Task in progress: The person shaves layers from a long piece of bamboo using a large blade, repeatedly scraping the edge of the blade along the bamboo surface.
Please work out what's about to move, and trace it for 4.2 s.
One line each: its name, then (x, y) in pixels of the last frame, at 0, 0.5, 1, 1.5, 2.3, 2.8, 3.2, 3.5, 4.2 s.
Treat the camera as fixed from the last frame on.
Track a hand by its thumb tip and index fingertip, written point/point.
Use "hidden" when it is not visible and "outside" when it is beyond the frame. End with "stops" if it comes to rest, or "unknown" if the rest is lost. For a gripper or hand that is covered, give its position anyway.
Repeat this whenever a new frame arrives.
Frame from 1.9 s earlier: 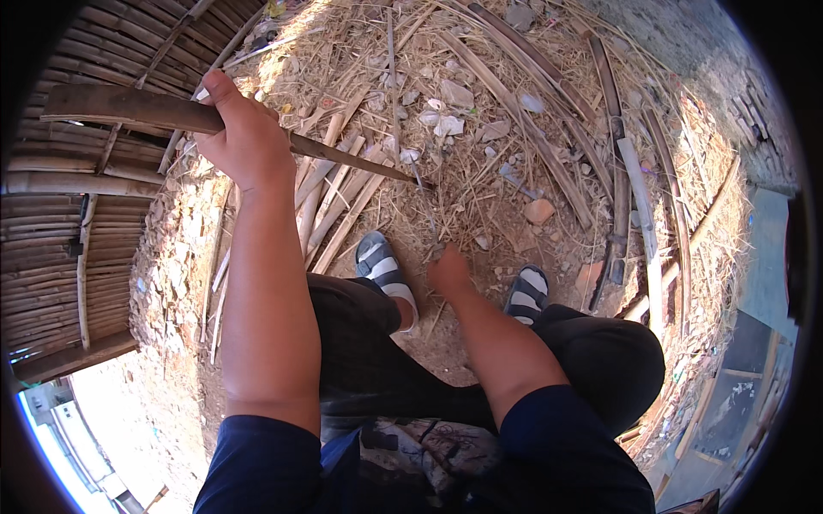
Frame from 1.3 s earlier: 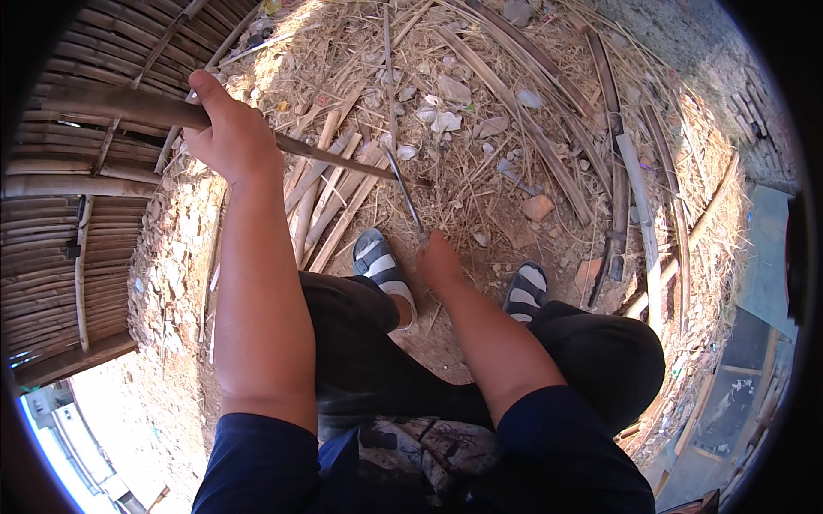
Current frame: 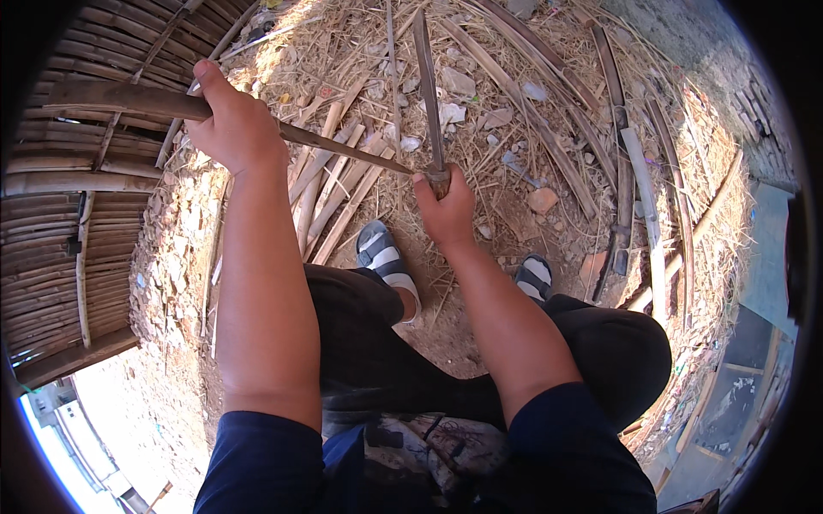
long split bamboo strip: (288, 132) (295, 129) (287, 134) (290, 131) (294, 124) (293, 126) (292, 128) (288, 128) (301, 116)
machete with wooden handle: (431, 109) (450, 187) (437, 202) (423, 190) (422, 150) (428, 179) (416, 201) (436, 203) (387, 114)
left hand: (202, 63)/(231, 95) (209, 61)/(230, 93) (202, 67)/(224, 94) (206, 61)/(229, 93) (214, 49)/(232, 87) (211, 52)/(231, 84) (209, 56)/(229, 86) (211, 55)/(230, 88) (216, 38)/(248, 83)
right hand: (421, 186)/(432, 180) (441, 236)/(453, 232) (436, 251)/(448, 241) (426, 235)/(438, 228) (418, 219)/(430, 211) (427, 236)/(439, 227) (424, 250)/(438, 240) (430, 246)/(445, 237) (397, 201)/(407, 187)

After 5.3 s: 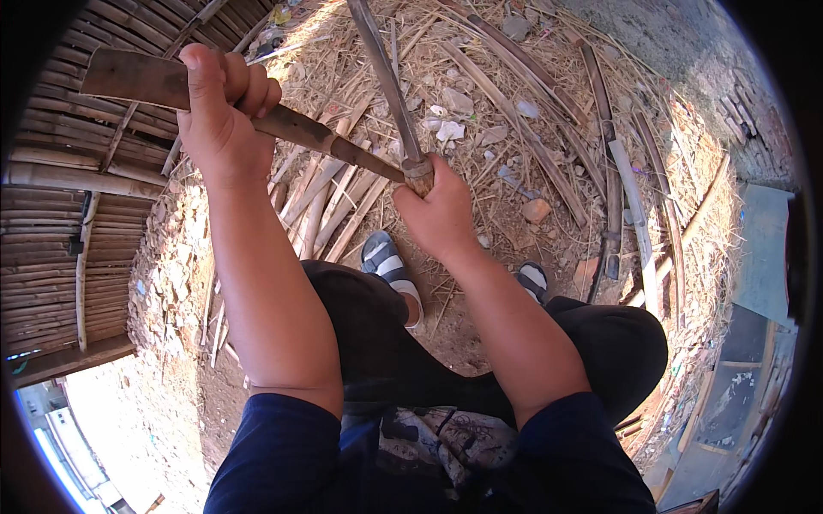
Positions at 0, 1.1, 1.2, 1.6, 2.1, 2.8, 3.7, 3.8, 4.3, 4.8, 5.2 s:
long split bamboo strip: (293, 127) (282, 138) (284, 138) (292, 134) (296, 136) (294, 140) (300, 137) stops
machete with wooden handle: (392, 93) (394, 177) (375, 151) (406, 183) (402, 188) (399, 183) (406, 175) (376, 145) (415, 189) (424, 199) (368, 142)
left hand: (181, 52)/(217, 85) (168, 72)/(190, 105) (168, 72)/(191, 104) (172, 68)/(196, 105) (180, 59)/(197, 99) (170, 66)/(194, 99) (172, 65)/(196, 102) (171, 64)/(198, 101) (179, 58)/(204, 101) (179, 61)/(206, 99) (172, 65)/(199, 100)
right hand: (399, 193)/(409, 177) (413, 239)/(423, 229) (399, 226)/(411, 214) (424, 241)/(434, 231) (412, 240)/(421, 229) (416, 237)/(426, 223) (419, 239)/(431, 226) (398, 221)/(410, 206) (427, 242)/(435, 231) (433, 247)/(444, 234) (393, 215)/(401, 202)

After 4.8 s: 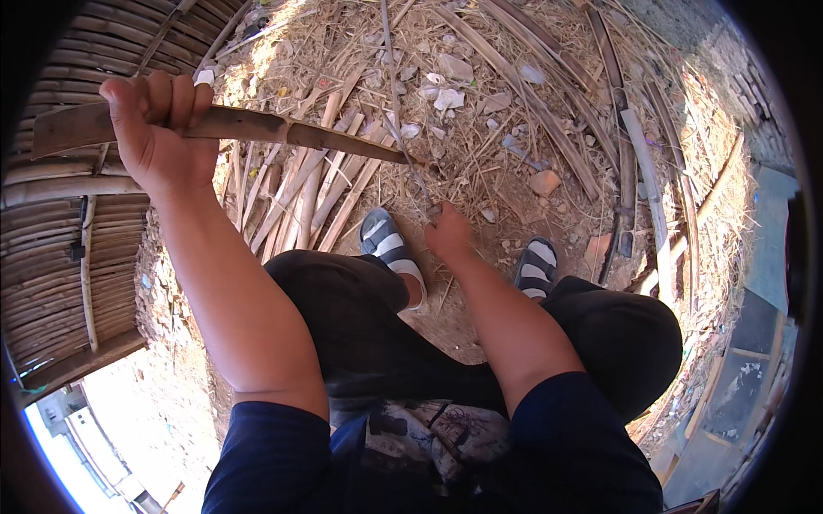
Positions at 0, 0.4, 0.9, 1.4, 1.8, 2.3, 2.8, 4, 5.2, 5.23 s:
long split bamboo strip: (257, 126) (253, 125) (241, 132) (249, 127) (253, 125) (245, 126) (249, 128) (249, 125) (215, 111) (209, 109)
machete with wooden handle: (415, 173) (345, 119) (402, 168) (410, 172) (391, 144) (415, 177) (377, 145) (344, 131) (425, 60) (422, 51)
left hand: (108, 79)/(146, 108) (102, 86)/(140, 110) (107, 89)/(134, 119) (105, 89)/(136, 111) (112, 77)/(139, 103) (111, 82)/(137, 115) (112, 83)/(137, 116) (100, 86)/(141, 113) (71, 91)/(136, 64) (63, 95)/(133, 60)
right hand: (427, 224)/(440, 209) (378, 195)/(387, 180) (418, 224)/(429, 212) (418, 221)/(430, 209) (404, 216)/(415, 204) (430, 232)/(440, 222) (407, 219)/(418, 205) (387, 209)/(396, 191) (406, 163)/(421, 145) (405, 161)/(420, 142)

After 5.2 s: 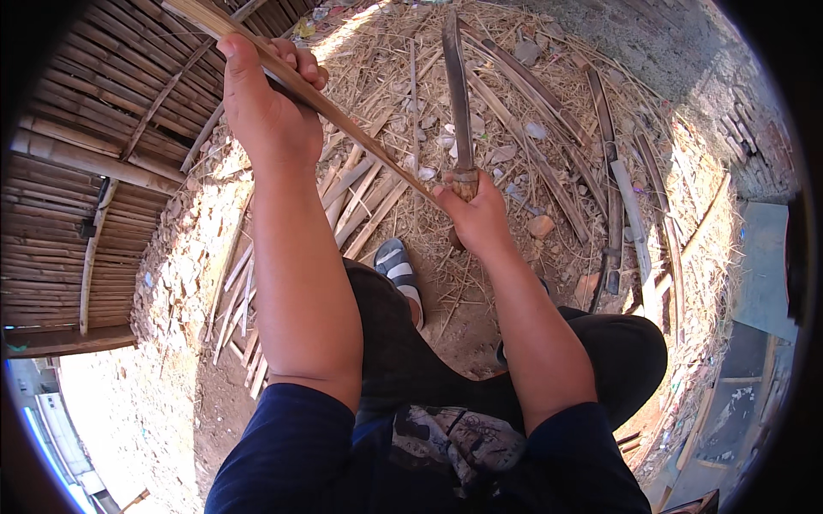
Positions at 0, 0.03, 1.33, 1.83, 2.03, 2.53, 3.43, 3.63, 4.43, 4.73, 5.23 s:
long split bamboo strip: (332, 113) (334, 110) (544, 117) (448, 114) (399, 166) (377, 140) (388, 89) (394, 96) (341, 133) (353, 128) (349, 133)
machete with wooden handle: (460, 113) (460, 105) (669, 187) (590, 171) (556, 173) (531, 173) (505, 98) (503, 90) (445, 138) (436, 195) (441, 203)
left hand: (221, 45)/(273, 54) (220, 42)/(276, 50) (506, 177)/(462, 129) (342, 83)/outside (243, 151)/outside (92, 249)/(191, 84) (155, 19)/(256, 6) outside/(254, 10) (175, 26)/(190, 47) (194, 12)/(202, 35) (182, 25)/(198, 45)
right hand: (438, 191)/(449, 180) (438, 189)/(449, 177) (645, 145)/(642, 146) (562, 145)/(557, 141) (526, 151)/(520, 148) (503, 151)/(498, 149) (495, 160)/(506, 162) (500, 162)/(514, 159) (458, 211)/(468, 202) (449, 250)/(463, 242) (452, 252)/(464, 240)

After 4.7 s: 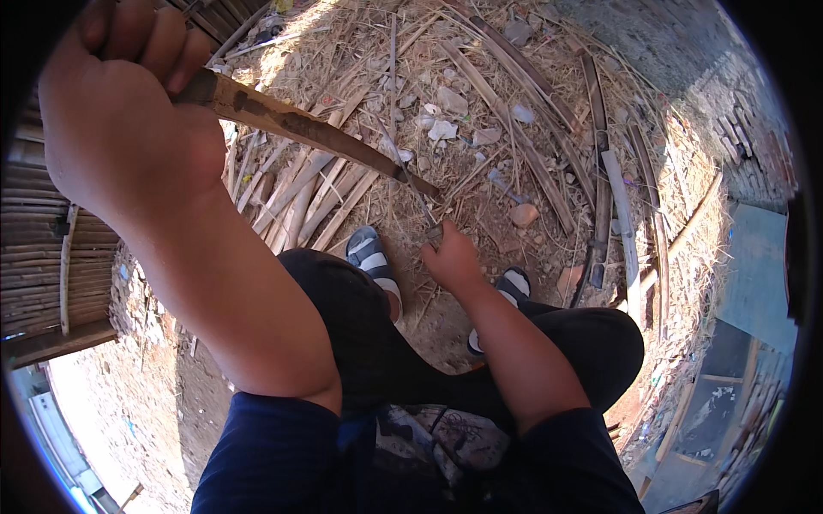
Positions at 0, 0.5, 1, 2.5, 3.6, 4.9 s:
long split bamboo strip: (298, 125) (295, 131) (278, 124) (307, 137) (286, 132) (287, 138)
machete with wooden handle: (411, 184) (417, 192) (422, 189) (413, 159) (363, 159) (341, 145)
right hand: (425, 244)/(440, 234) (428, 246)/(442, 232) (432, 234)/(439, 236) (419, 225)/(433, 214) (401, 236)/(417, 212) (397, 253)/(411, 224)

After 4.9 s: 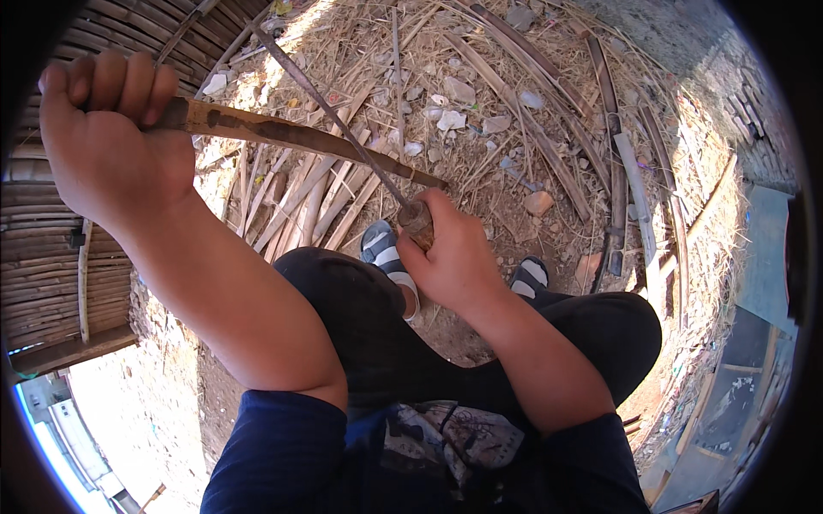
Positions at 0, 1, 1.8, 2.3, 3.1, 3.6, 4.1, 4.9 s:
long split bamboo strip: (285, 132) (291, 127) (302, 130) stops
machete with wooden handle: (350, 137) (427, 148) (419, 182) (426, 189) (413, 169) (427, 189) (428, 190) (428, 176)
left hand: (70, 66)/(91, 89) (79, 52)/(95, 82) (87, 58)/(105, 79) (93, 53)/(100, 82) (90, 39)/(93, 87) (92, 33)/(96, 79) (92, 42)/(94, 91) (91, 47)/(93, 91)
right hand: (411, 244)/(424, 214) (441, 227)/(455, 210) (439, 247)/(453, 232) (441, 248)/(454, 230) (431, 243)/(445, 226) (441, 247)/(456, 234) (441, 250)/(454, 239) (437, 242)/(451, 229)

